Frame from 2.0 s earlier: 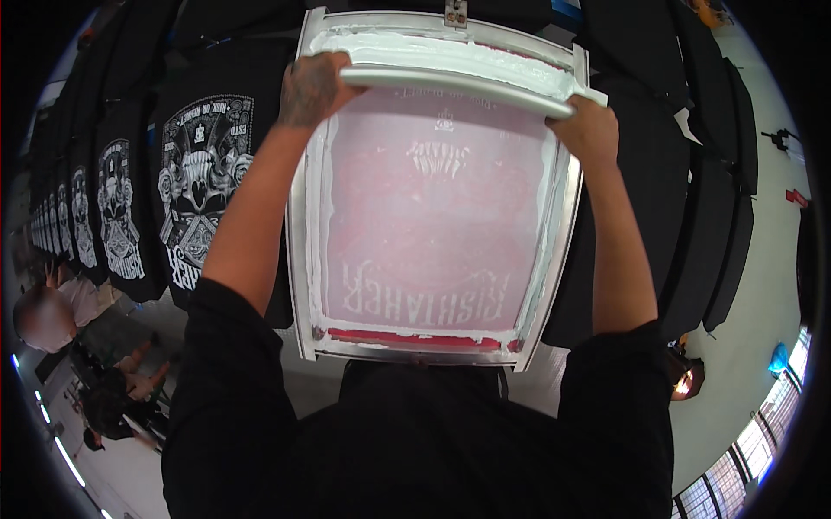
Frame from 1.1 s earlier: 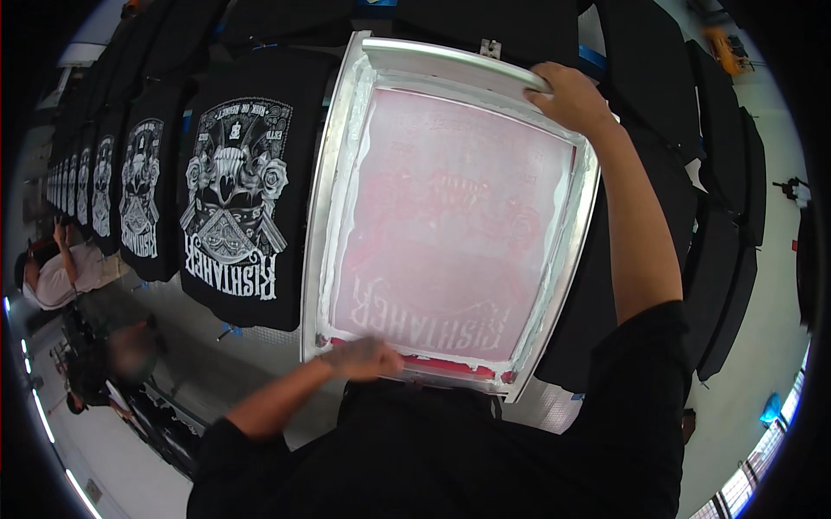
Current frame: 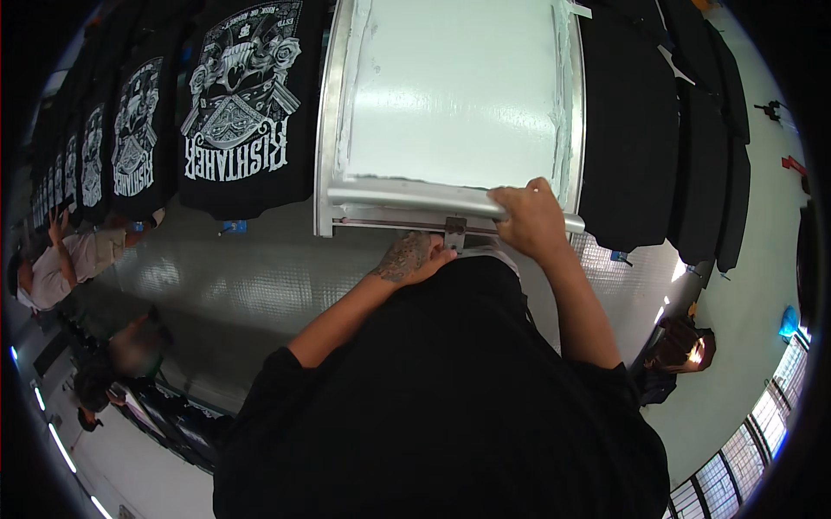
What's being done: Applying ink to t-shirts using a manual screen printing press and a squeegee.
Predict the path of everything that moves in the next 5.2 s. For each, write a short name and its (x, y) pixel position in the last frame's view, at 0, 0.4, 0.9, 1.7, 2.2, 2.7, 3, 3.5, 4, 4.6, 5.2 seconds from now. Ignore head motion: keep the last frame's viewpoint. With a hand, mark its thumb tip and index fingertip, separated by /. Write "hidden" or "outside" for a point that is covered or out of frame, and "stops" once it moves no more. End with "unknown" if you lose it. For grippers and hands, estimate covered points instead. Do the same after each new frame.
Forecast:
aluminium screen printing frame: (454, 84) (445, 94) (502, 100) (597, 128) (590, 134) (588, 135) (594, 130) (599, 136) stops
metal-handled squeegee: (448, 204) (578, 106) (621, 144) (684, 171) (653, 79) (643, 103) (641, 223) (627, 236) (628, 249) (645, 54) (626, 245)
left hand: (456, 253)/(438, 253) (299, 160)/(297, 173) (369, 193)/(364, 209) (540, 199)/(525, 196) (606, 279)/(596, 273) (606, 279)/(597, 275) (616, 276)/(602, 270) (576, 239)/(568, 214) (577, 241)/(580, 229) (621, 38)/(607, 16) (572, 243)/(574, 230)
right hand: (508, 221)/(499, 195) (576, 123)/(573, 125) (631, 158)/(618, 159) (688, 185)/(677, 184) (667, 98)/(663, 90) (666, 124)/(662, 108) (668, 231)/(659, 215) (668, 250)/(668, 236) (660, 254)/(666, 247) (677, 88)/(682, 84) (661, 260)/(666, 249)

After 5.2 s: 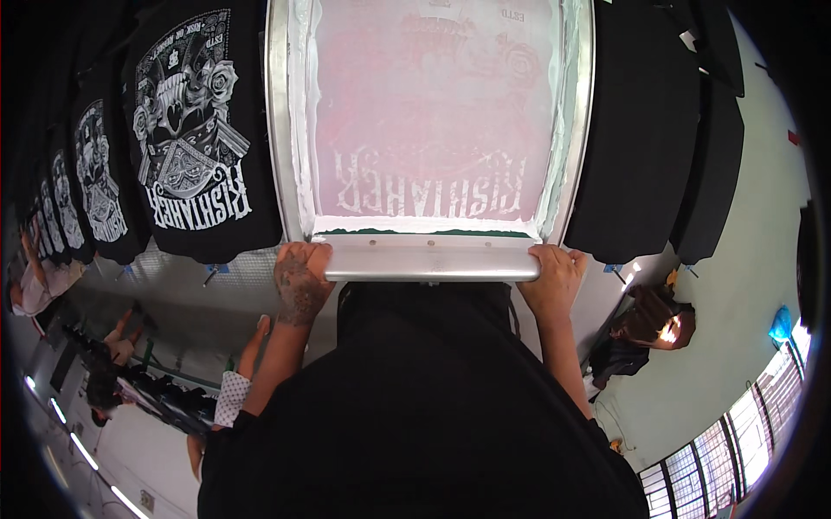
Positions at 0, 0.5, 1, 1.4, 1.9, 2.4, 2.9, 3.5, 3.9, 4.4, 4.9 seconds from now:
aluminium screen printing frame: (431, 97) (431, 97) (431, 97) (431, 97) (431, 95) (433, 80) (432, 77) (432, 89) stops
metal-handled squeegee: (431, 257) (440, 52) outside outside outside (425, 243) (442, 53) (440, 44) (435, 226) (430, 262) outside
left hand: (331, 264)/(327, 251) (328, 65)/(317, 52) outside (379, 33)/(364, 31) (434, 290)/(426, 288) (443, 276)/(429, 278) (432, 282)/(406, 288) (339, 75)/(309, 25) (322, 236)/(303, 218) (331, 266)/(326, 254) outside
right hand: (527, 269)/(533, 254) (555, 87)/(565, 70) outside outside outside (493, 261)/(478, 244) (515, 91)/(512, 71) (520, 71)/(503, 48) (561, 237)/(561, 216) (526, 268)/(529, 258) (559, 11)/outside

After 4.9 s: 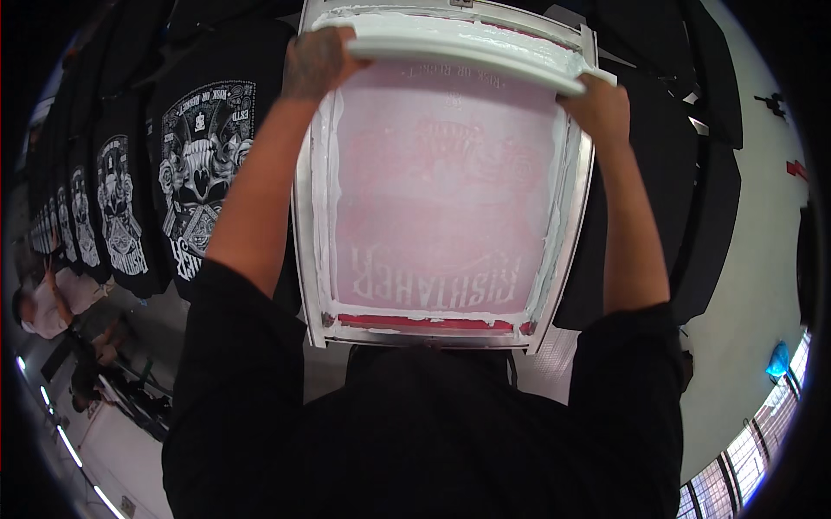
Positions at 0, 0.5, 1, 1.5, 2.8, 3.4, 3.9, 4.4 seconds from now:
aluminium screen printing frame: (444, 179) (444, 179) (444, 179) (444, 179) (439, 178) (445, 155) (432, 174) (554, 193)
metal-handled squeegee: (465, 54) (436, 299) (432, 317) (466, 36) (428, 118) (444, 300) (570, 211) (662, 269)
left hand: (369, 64)/(347, 46) (336, 286)/(326, 280) (344, 314)/(340, 301) (379, 43)/(356, 27) (433, 353)/(424, 354) (436, 348)/(419, 345) (307, 289)/(308, 298) (443, 307)/(429, 308)
right hand: (564, 103)/(577, 88) (540, 305)/(543, 288) (522, 318)/(524, 311) (567, 87)/(579, 73) (490, 145)/(483, 122) (481, 319)/(479, 299) (583, 221)/(571, 216) (669, 281)/(657, 268)

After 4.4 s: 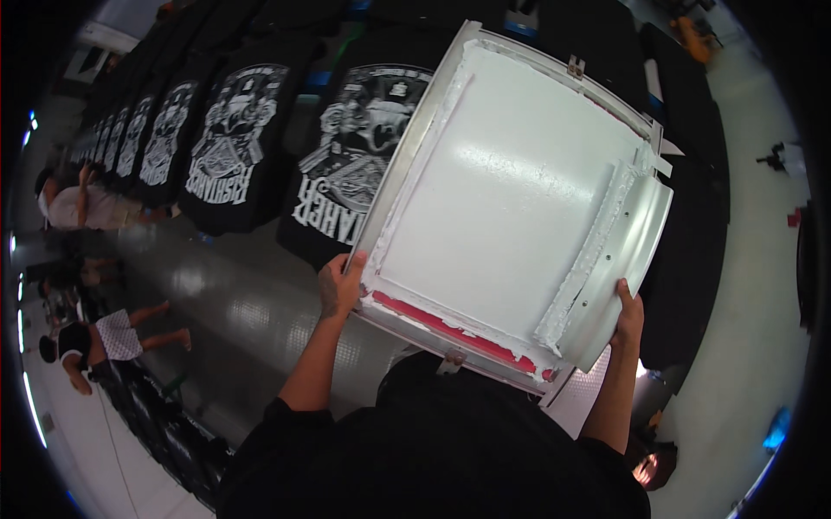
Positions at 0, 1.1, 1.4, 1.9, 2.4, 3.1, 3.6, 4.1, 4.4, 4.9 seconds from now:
aluminium screen printing frame: (506, 208) (553, 216) (539, 220) (541, 220) (559, 230) (565, 220) stops
metal-handled squeegee: (613, 270) (653, 246) (609, 162) (592, 167) (553, 331) (547, 341) (591, 203) (599, 173) (549, 342) (574, 257)
left hand: (362, 253)/(356, 264) (475, 320)/(461, 309) (520, 373)/(514, 364) (520, 377)/(513, 370) (522, 361)/(505, 353) (477, 326)/(477, 327) (515, 164)/(516, 161) (526, 153)/(513, 134) (477, 319)/(473, 309) (500, 229)/(501, 222)
right hand: (620, 278)/(610, 275) (655, 258)/(648, 258) (626, 180)/(626, 171) (622, 189)/(616, 172) (589, 342)/(580, 326) (599, 365)/(608, 355) (640, 241)/(648, 235) (652, 218)/(662, 210) (606, 361)/(612, 351) (628, 287)/(634, 280)

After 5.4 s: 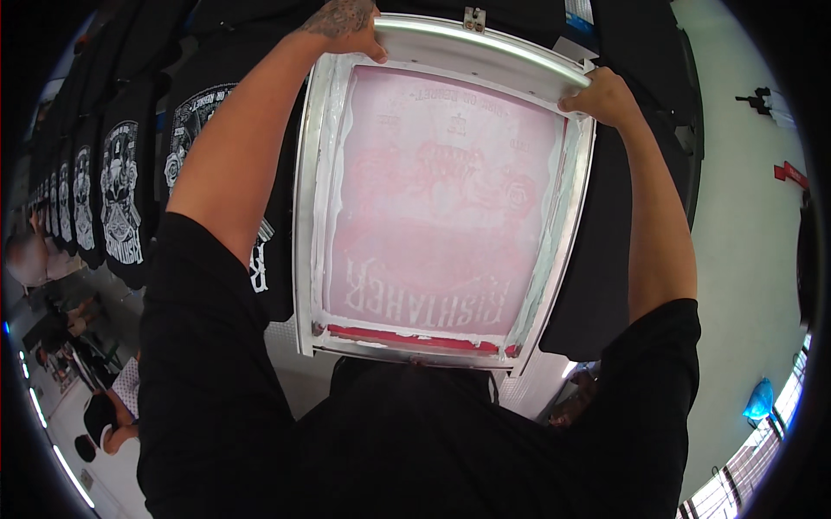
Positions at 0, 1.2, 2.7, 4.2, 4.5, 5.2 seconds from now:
metal-handled squeegee: (478, 54) (442, 147) (454, 161) (455, 195) (478, 67) (417, 354)
left hand: (380, 54)/(365, 29) (419, 376)/(405, 380) (363, 173)/(344, 132) (354, 180)/(341, 162) (391, 66)/(370, 40) (330, 351)/(325, 338)
right hand: (569, 106)/(586, 90) (489, 173)/(488, 153) (496, 182)/(482, 160) (546, 228)/(556, 214) (568, 114)/(583, 105) (502, 368)/(505, 360)

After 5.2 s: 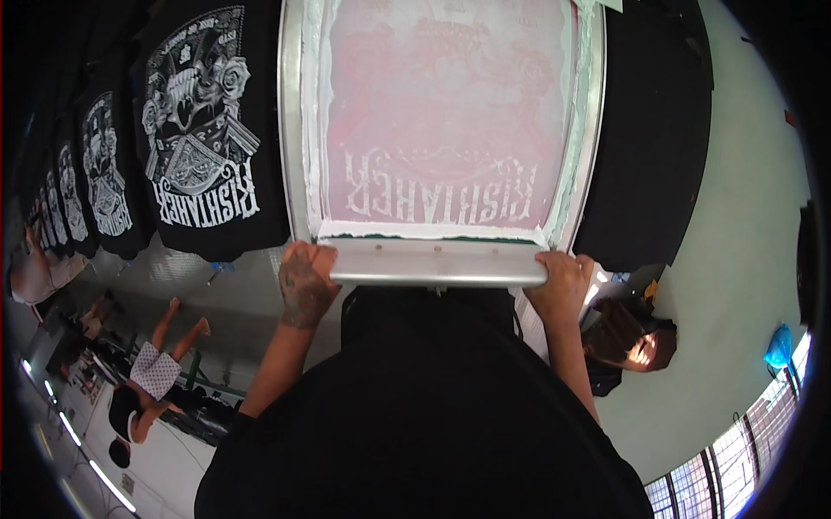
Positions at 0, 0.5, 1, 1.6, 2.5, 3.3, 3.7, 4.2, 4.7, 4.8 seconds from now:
aluminium screen printing frame: (444, 106) (444, 106) (444, 106) (444, 106) (446, 85) (436, 96) (531, 118) (623, 139) (689, 190) (697, 195)
metal-handled squeegee: (438, 261) (460, 71) outside outside (433, 251) (583, 133) (663, 194) (709, 223) (732, 262) (735, 267)
left hand: (338, 270)/(330, 255) (337, 73)/(328, 61) outside (408, 203)/(397, 210) (445, 282)/(437, 282) (289, 226)/(297, 241) (388, 225)/(386, 240) (566, 227)/(547, 220) (660, 230)/(642, 212) (665, 232)/(646, 213)
right hand: (535, 275)/(538, 264) (568, 109)/(577, 95) outside outside (484, 267)/(472, 251) (596, 141)/(579, 144) (671, 207)/(655, 200) (718, 235)/(705, 226) (739, 277)/(729, 265) (740, 282)/(729, 270)

